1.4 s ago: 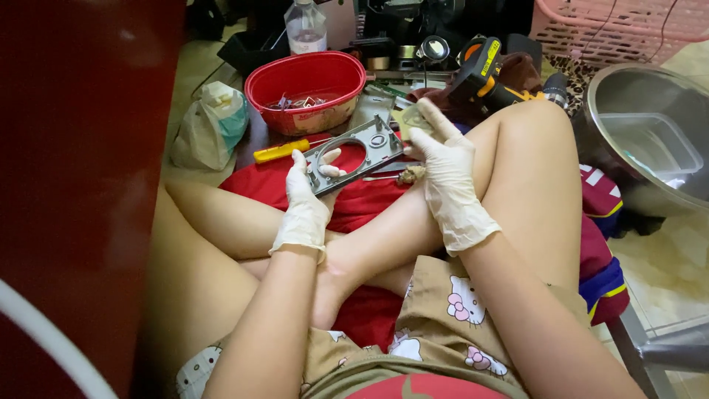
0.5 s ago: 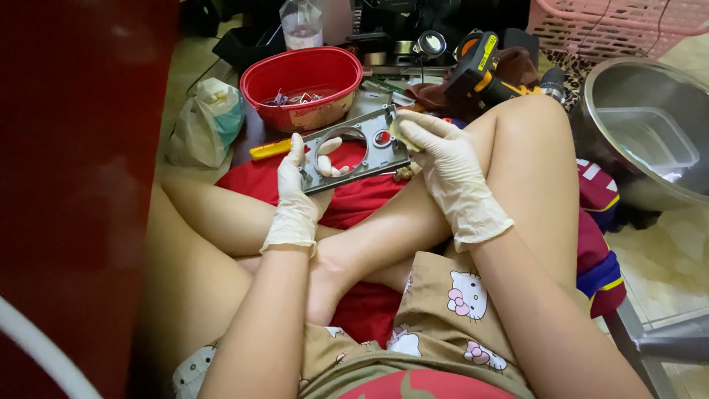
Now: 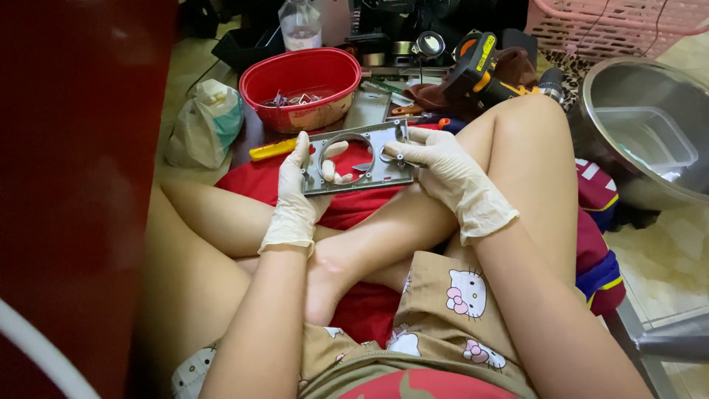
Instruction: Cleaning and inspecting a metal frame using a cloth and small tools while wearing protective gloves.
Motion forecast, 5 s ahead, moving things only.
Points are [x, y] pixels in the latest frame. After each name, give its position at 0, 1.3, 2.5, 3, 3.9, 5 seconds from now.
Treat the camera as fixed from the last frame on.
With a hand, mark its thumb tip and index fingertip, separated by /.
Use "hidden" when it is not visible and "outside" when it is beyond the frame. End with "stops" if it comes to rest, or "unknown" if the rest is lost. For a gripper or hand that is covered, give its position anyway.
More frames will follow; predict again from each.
gray rectangular frame with round holes: [358, 158] [338, 137] stops
left hand: [295, 133]/[340, 142] [343, 134]/[354, 132] [335, 134]/[355, 136] [345, 138]/[358, 138] [349, 142]/[357, 139] [346, 139]/[352, 137]
right hand: [383, 143]/[385, 129] [365, 158]/[380, 166] [370, 149]/[382, 145] [369, 152]/[380, 146] [373, 152]/[383, 149] [371, 152]/[383, 143]

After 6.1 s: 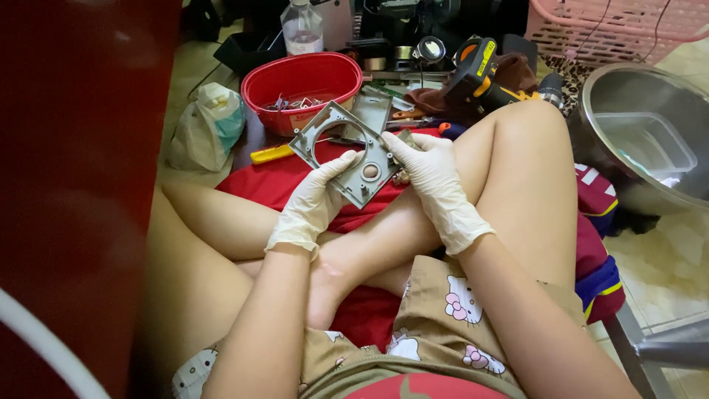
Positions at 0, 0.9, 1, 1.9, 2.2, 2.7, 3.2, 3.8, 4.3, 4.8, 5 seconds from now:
gray rectangular frame with round holes: [347, 154] [345, 158] [345, 157] [525, 2] outside outside outside outside [483, 1] [471, 30] [471, 35]
small olive-tan cloth scrap: [405, 141] [398, 157] [399, 157] [590, 27] [579, 7] outside outside [523, 4] [549, 22] [531, 50] [523, 57]
left hand: [354, 150]/[367, 151] [352, 159]/[357, 159] [352, 160]/[356, 160] [536, 1]/[489, 50] outside/[465, 49] outside/[427, 27] outside/[411, 25] outside/[420, 36] outside/[446, 61] [472, 36]/[451, 68] [470, 36]/[451, 64]
right hand: [376, 141]/[385, 145] [379, 159]/[386, 160] [375, 157]/[385, 160] [563, 6]/[564, 23] outside/[549, 13] outside outside outside/[500, 5] [524, 10]/[526, 33] [505, 42]/[504, 45] [499, 57]/[501, 56]

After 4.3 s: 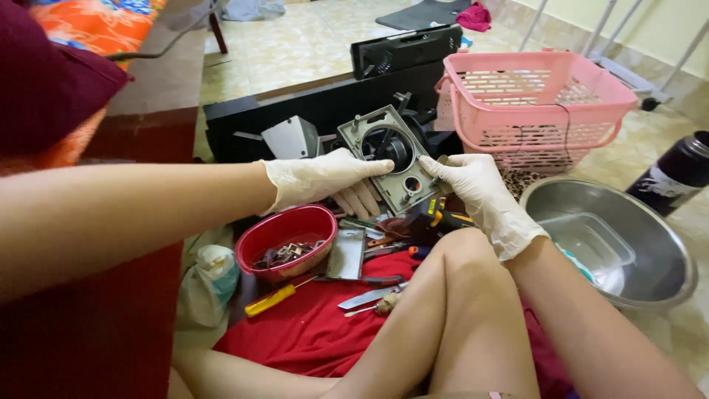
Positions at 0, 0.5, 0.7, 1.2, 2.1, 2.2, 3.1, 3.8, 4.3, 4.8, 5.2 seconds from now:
gray rectangular frame with round holes: [392, 160] [392, 172] [393, 173] [383, 175] [367, 192] [354, 205] [300, 307] stops
small olive-tan cloth scrap: [444, 166] [441, 180] [438, 184] [428, 181] hidden hidden [314, 273] [318, 281] [322, 288] [325, 289] [322, 306]
left hand: [391, 164]/[375, 202] [392, 177]/[384, 199] [391, 177]/[383, 195] [381, 180]/[370, 204] [364, 181]/[370, 185] [355, 202]/[359, 200] [303, 316]/[301, 317] [305, 326]/[303, 324] stops
right hand: [423, 161]/[431, 173] [419, 178]/[420, 178] [419, 187]/[421, 183] [409, 186]/[412, 182] [394, 206]/[408, 198] [385, 208]/[397, 206] [317, 281]/[321, 264] [324, 279]/[329, 272] [324, 283]/[328, 276] [329, 288]/[331, 280] [325, 300]/[329, 296]

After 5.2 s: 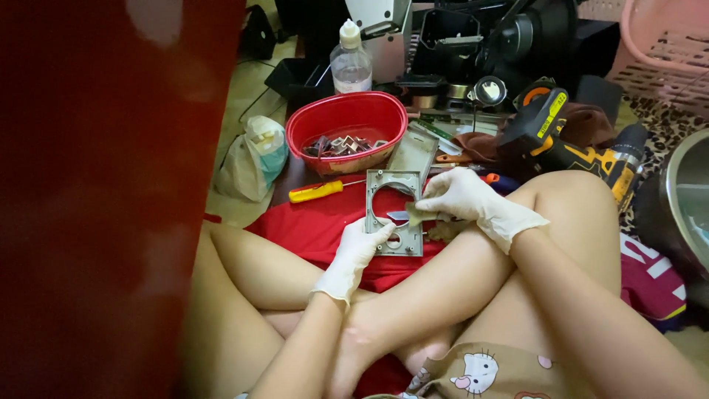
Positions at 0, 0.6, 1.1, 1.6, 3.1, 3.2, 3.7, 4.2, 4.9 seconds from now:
small olive-tan cloth scrap: [418, 213] [422, 206] [420, 210] [425, 199] [423, 205] [424, 202] [422, 213] [424, 204] [422, 211]
right hand: [423, 208]/[427, 204] [426, 205]/[428, 197] [424, 208]/[428, 201] [431, 197]/[434, 192] [427, 202]/[431, 198] [429, 200]/[434, 195] [425, 211]/[428, 206] stops

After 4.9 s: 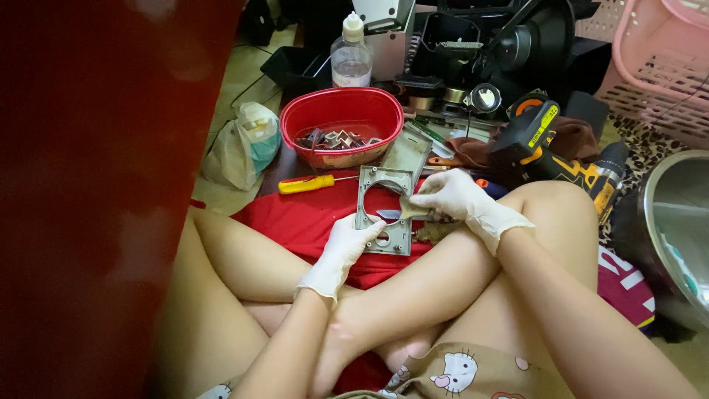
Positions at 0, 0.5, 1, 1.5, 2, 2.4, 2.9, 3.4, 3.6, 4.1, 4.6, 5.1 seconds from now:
small olive-tan cloth scrap: [411, 208] [415, 193] [413, 199] [416, 189] [414, 196] [415, 186] [411, 174] [404, 186] [411, 175] [405, 174] [400, 177] [403, 172]
right hand: [416, 206]/[420, 200] [422, 189]/[426, 185] [417, 198]/[421, 192] [422, 186]/[427, 181] [420, 192]/[424, 187] [422, 179]/[430, 175] [417, 177]/[425, 177] [413, 183]/[417, 186] [421, 171]/[425, 173] [418, 174]/[424, 165] [405, 176]/[402, 165] [409, 172]/[407, 159]

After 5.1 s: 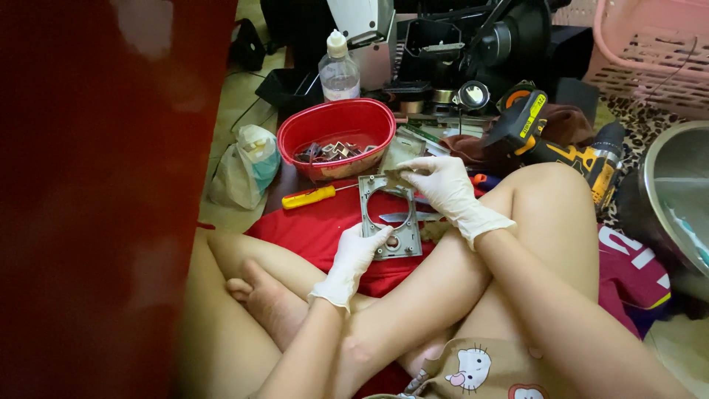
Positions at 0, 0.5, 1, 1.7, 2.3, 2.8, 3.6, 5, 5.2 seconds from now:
small olive-tan cloth scrap: [397, 180] [398, 181] [395, 184] [399, 182] [384, 192] [376, 208] [376, 199] [373, 209] [371, 208]
right hand: [402, 179]/[399, 166] [405, 180]/[405, 167] [400, 187]/[400, 172] [403, 182]/[401, 169] [391, 193]/[389, 179] [384, 213]/[377, 200] [381, 202]/[379, 191] [374, 209]/[371, 199] [375, 209]/[370, 201]

